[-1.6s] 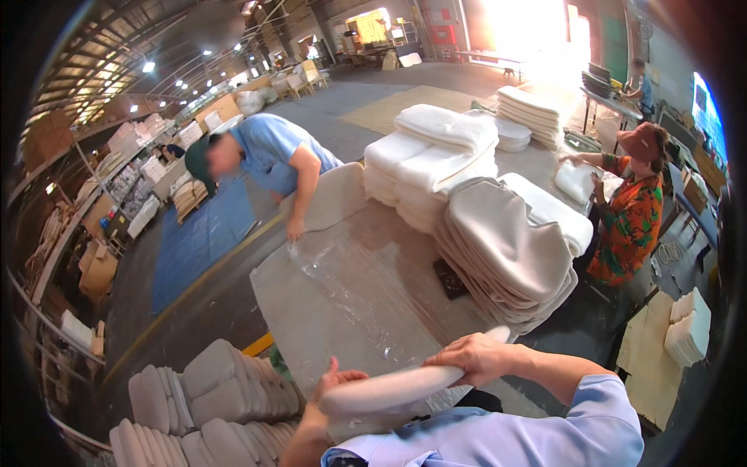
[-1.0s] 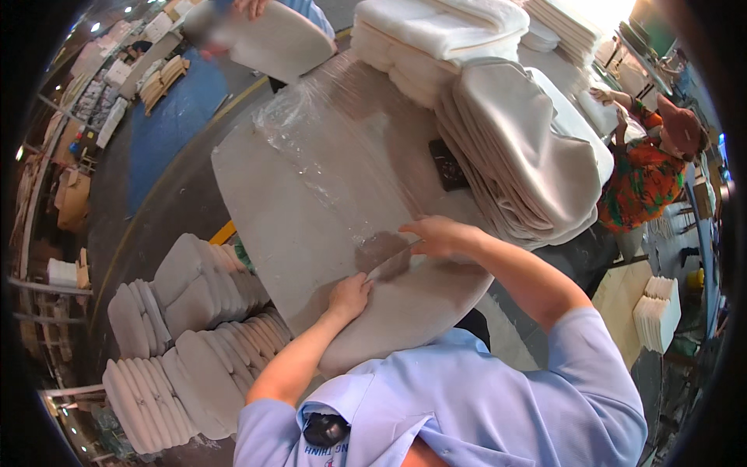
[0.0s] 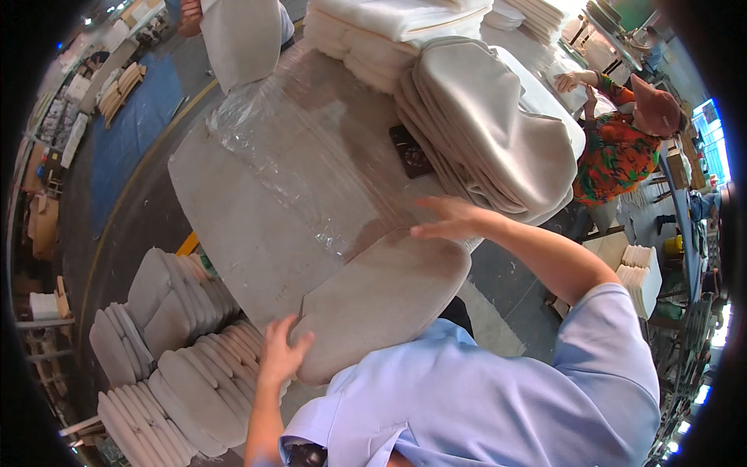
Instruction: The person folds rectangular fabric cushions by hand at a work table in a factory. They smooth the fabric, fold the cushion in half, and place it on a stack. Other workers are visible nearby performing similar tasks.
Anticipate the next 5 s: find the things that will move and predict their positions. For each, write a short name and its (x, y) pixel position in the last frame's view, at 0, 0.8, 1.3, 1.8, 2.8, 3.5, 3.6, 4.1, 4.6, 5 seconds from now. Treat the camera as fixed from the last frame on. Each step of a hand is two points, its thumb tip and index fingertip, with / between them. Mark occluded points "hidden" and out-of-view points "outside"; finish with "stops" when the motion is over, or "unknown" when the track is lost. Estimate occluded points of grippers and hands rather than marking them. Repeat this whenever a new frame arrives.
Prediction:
grey upholstered cushion: (379, 298) (386, 319) (369, 301) (377, 304) (356, 270) (364, 267) (367, 266) (365, 268) (352, 269) (345, 268)
left hand: (314, 334)/(292, 314) (331, 326)/(283, 321) (360, 329)/(352, 308) (367, 300)/(360, 286) (266, 306)/(256, 290) (355, 282)/(323, 261) (361, 273)/(330, 252) (353, 253)/(329, 239) (312, 294)/(283, 296) (306, 306)/(291, 302)
right hand: (411, 238)/(417, 203) (408, 266)/(437, 240) (397, 295)/(389, 275) (377, 294)/(375, 276) (407, 199)/(408, 189) (376, 262)/(379, 219) (369, 274)/(368, 231) (370, 275)/(364, 232) (366, 270)/(363, 227) (380, 263)/(357, 220)

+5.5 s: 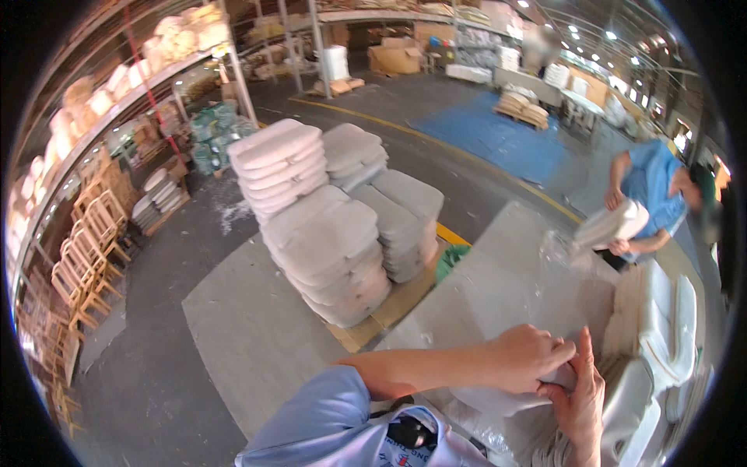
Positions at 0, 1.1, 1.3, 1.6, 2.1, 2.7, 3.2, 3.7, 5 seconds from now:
grey upholstered cushion: (514, 379) (467, 301) (404, 226) (330, 167) (331, 210) (345, 213) stops
white padded cushion insert: (631, 446) (631, 446) (631, 446) (631, 446) (631, 446) (631, 446) (631, 446) (631, 446) (654, 448)
left hand: (544, 394)/(562, 360) (392, 305)/(389, 294) (331, 298)/(332, 298) (273, 326)/(274, 329) (270, 355)/(272, 358) (300, 309)/(302, 312) (409, 326)/(414, 323) (459, 379)/(464, 380) (534, 392)/(538, 390)
right hand: (536, 397)/(580, 334) (541, 340)/(556, 323) (481, 265)/(494, 259) (383, 201)/(384, 201) (365, 230)/(373, 236) (367, 305)/(384, 297) (442, 444)/(450, 442) outside unknown

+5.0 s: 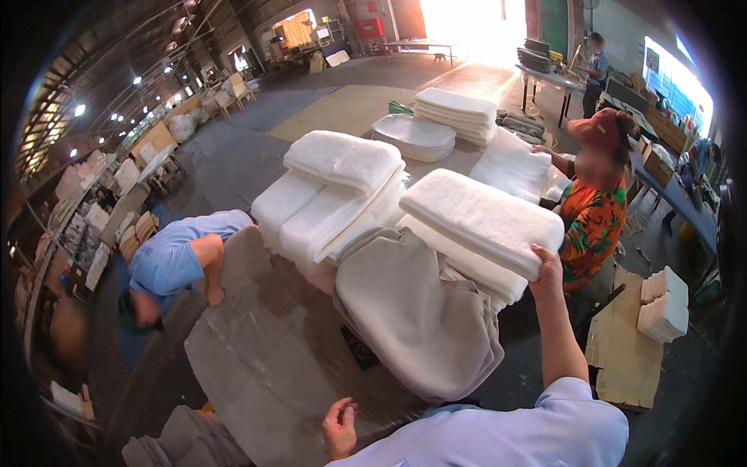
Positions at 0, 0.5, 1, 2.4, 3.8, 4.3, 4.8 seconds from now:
white padded cushion insert: (481, 219) (355, 359) (318, 449) (317, 448) (337, 437) stops
grey fabric cushion cover: (411, 309) (411, 309) (411, 309) (411, 309) (405, 301) (397, 317) (398, 326)
left hand: (351, 406)/(352, 398) (259, 409)/(268, 401) outside (252, 462)/(268, 462) (329, 453)/(312, 428) (331, 456)/(313, 428) (323, 454)/(309, 428)
right hand: (541, 241)/(541, 234) (487, 363)/(483, 324) (386, 431)/(382, 412) (367, 392)/(366, 397) (364, 347)/(363, 334) (363, 379)/(361, 359) (461, 362)/(459, 356)

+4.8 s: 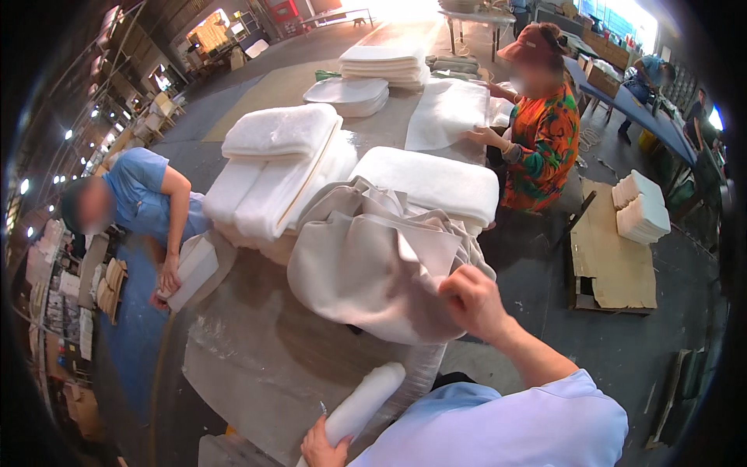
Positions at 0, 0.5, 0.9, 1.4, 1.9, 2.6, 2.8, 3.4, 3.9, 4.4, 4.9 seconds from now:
white padded cushion insert: (356, 411) (357, 414) (348, 419) (351, 434) (357, 441) stops
grey fabric cushion cover: (373, 278) (377, 277) (368, 270) (322, 332) (306, 384) (333, 410) (329, 419) (328, 407) (308, 410) (290, 407) (280, 410)
left hand: (347, 439)/(323, 416) (352, 446)/(324, 422) (344, 441)/(333, 429) (349, 453)/(341, 440) (357, 459)/(342, 442) (307, 442)/(299, 439) (305, 445)/(309, 438) (284, 451)/(298, 425) (292, 447)/(290, 428) (280, 441)/(277, 424) (259, 439)/(257, 422)
right hand: (450, 295)/(446, 289) (445, 303)/(447, 277) (441, 269)/(429, 259) (359, 327)/(293, 340) (281, 364)/(254, 371) (295, 416)/(277, 400) (305, 429)/(269, 405) (320, 383)/(319, 373) (310, 449)/(293, 424) (300, 437)/(303, 431) (302, 436)/(305, 430)

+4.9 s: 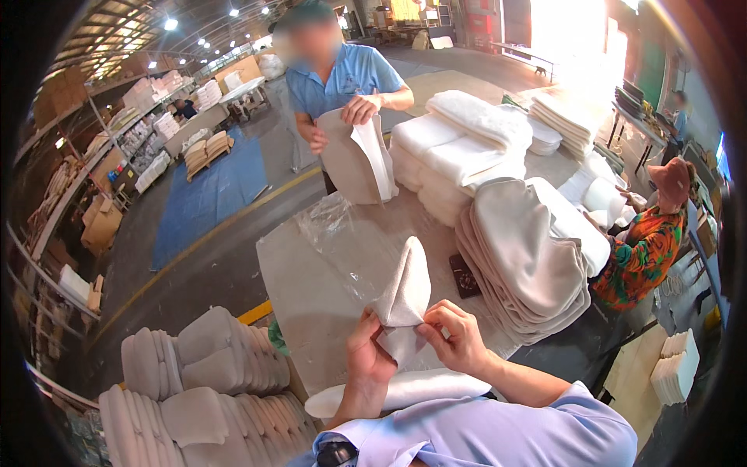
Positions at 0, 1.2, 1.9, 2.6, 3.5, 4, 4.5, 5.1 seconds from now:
grey fabric cushion cover: (404, 301) (447, 347) (416, 357) (401, 359) (374, 374) (390, 380) (387, 383) (396, 379)
left hand: (373, 312)/(382, 297) (388, 356)/(398, 342) (350, 362)/(352, 357) (349, 386)/(361, 375) (332, 402)/(345, 393) (348, 403)/(341, 387) (330, 402)/(324, 387) (346, 415)/(336, 401)
right hand: (420, 328)/(426, 324) (505, 322)/(514, 301) (353, 357)/(365, 366) (335, 363)/(349, 370) (317, 381)/(317, 383) (340, 365)/(339, 359) (466, 390)/(452, 364) (461, 340)/(457, 333)

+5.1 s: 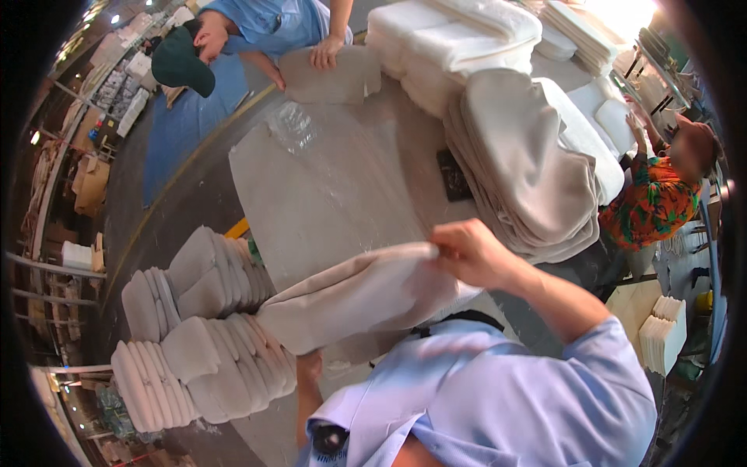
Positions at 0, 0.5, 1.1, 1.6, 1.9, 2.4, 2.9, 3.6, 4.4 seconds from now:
white padded cushion insert: (312, 319) (312, 319) (312, 319) (459, 311) (473, 313) (497, 323) stops
grey fabric cushion cover: (368, 298) (381, 331) (399, 344) (411, 349) (399, 338) (408, 349) (408, 369) (405, 366) (401, 349)
left hand: (323, 335)/(312, 319) (335, 338)/(330, 324) (303, 282)/(317, 268) (459, 296)/(481, 290) (459, 311)/(471, 299) (462, 342)/(474, 326) (438, 377)/(456, 387) (448, 343)/(443, 334) (455, 339)/(442, 330)
right hand: (437, 261)/(433, 251) (480, 320)/(463, 310) (463, 373)/(460, 361) (492, 332)/(485, 331) (450, 316)/(430, 309) (448, 339)/(424, 330) (450, 337)/(449, 333) (456, 345)/(455, 334) (451, 343)/(452, 344)

